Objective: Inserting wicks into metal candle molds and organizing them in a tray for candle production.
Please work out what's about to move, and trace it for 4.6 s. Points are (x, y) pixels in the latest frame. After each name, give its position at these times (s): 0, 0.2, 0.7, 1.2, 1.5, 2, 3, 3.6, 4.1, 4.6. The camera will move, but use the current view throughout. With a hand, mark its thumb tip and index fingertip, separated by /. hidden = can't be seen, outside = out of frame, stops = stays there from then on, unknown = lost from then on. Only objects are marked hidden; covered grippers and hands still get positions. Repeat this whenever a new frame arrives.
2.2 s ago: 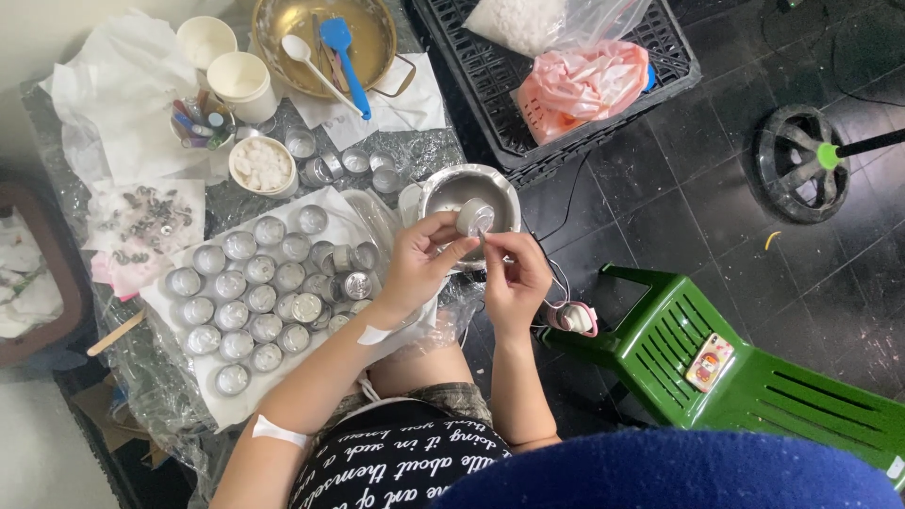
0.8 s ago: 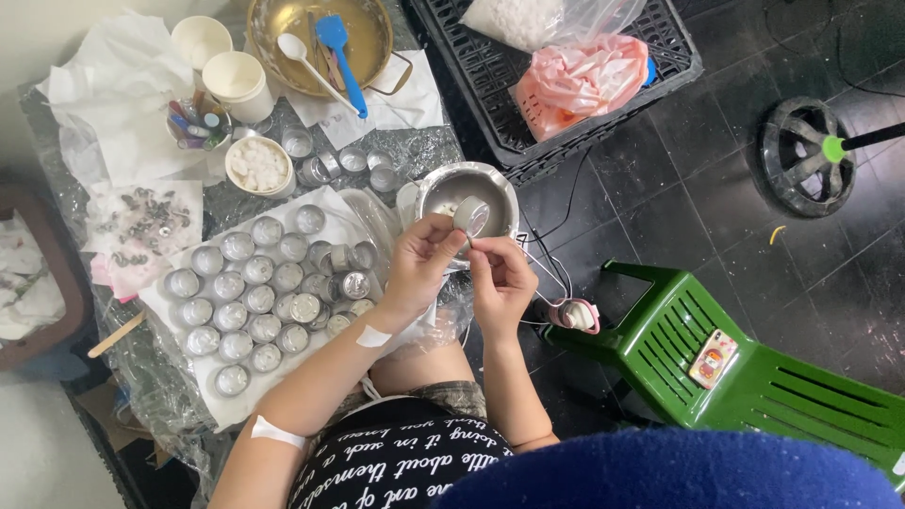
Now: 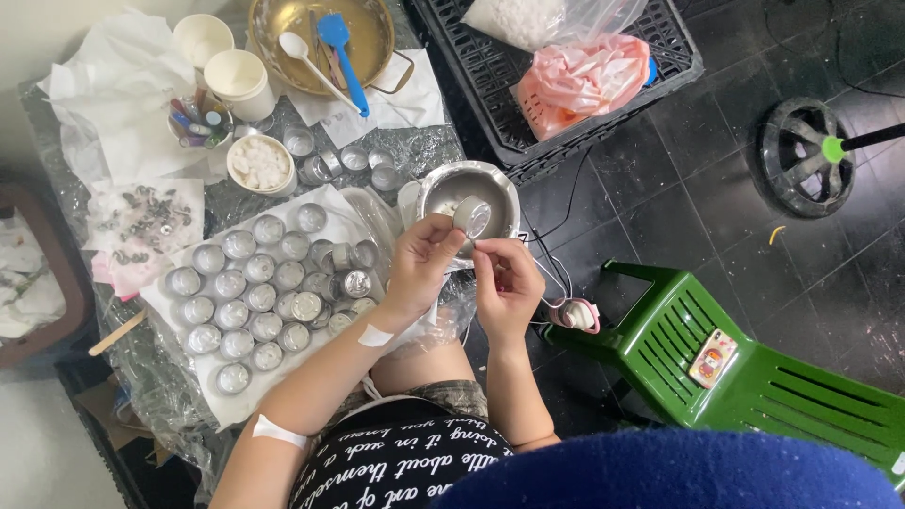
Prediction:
small aluminium tealight cup: (472, 216) (476, 219) (463, 215) (468, 196) (465, 191) (457, 190) hidden hidden hidden hidden
thin metal scraping tool: (472, 242) (475, 243) (491, 249) (511, 224) (520, 227) (527, 225) (519, 241) (519, 232) (516, 224) (508, 206)
left hand: (459, 237)/(461, 234) (462, 241)/(463, 233) (455, 239)/(457, 227) (467, 212)/(459, 201) (465, 211)/(457, 201) (456, 213)/(450, 206) (479, 254)/(441, 173) (493, 274)/(494, 169) (490, 277)/(497, 172) (486, 283)/(493, 175)
right hand: (477, 251)/(481, 245) (479, 252)/(483, 246) (499, 249)/(504, 241) (528, 230)/(523, 223) (538, 233)/(532, 227) (542, 235)/(538, 227) (530, 245)/(531, 239) (531, 235)/(528, 230) (528, 227)/(524, 223) (519, 211)/(516, 208)

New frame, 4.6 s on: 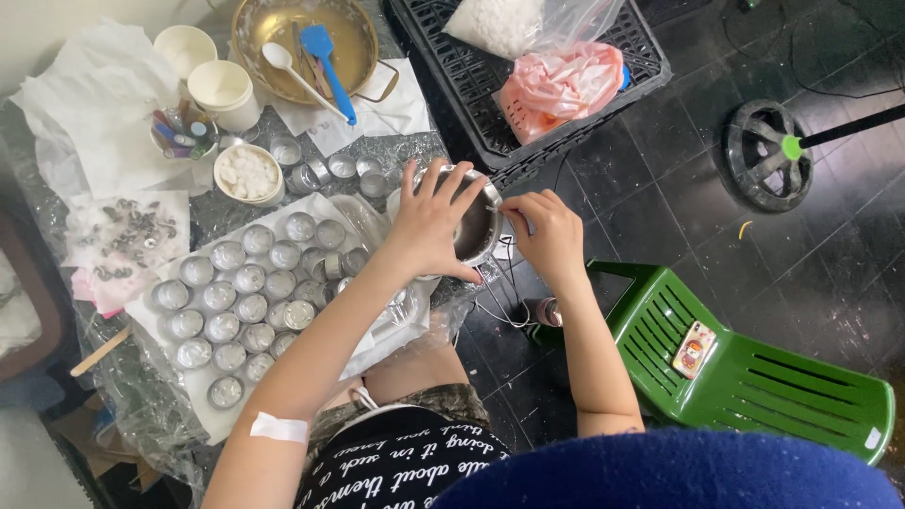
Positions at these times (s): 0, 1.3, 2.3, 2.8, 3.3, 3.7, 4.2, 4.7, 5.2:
thin metal scraping tool: (496, 208) (503, 237) (499, 212) (497, 210) (495, 208) (487, 196) (487, 209) (506, 216) (503, 205)
right hand: (507, 213)/(505, 210) (515, 239)/(512, 235) (513, 214)/(508, 210) (511, 214)/(506, 208) (510, 213)/(505, 205) (508, 197)/(500, 193) (516, 216)/(494, 209) (522, 219)/(517, 210) (522, 212)/(513, 203)

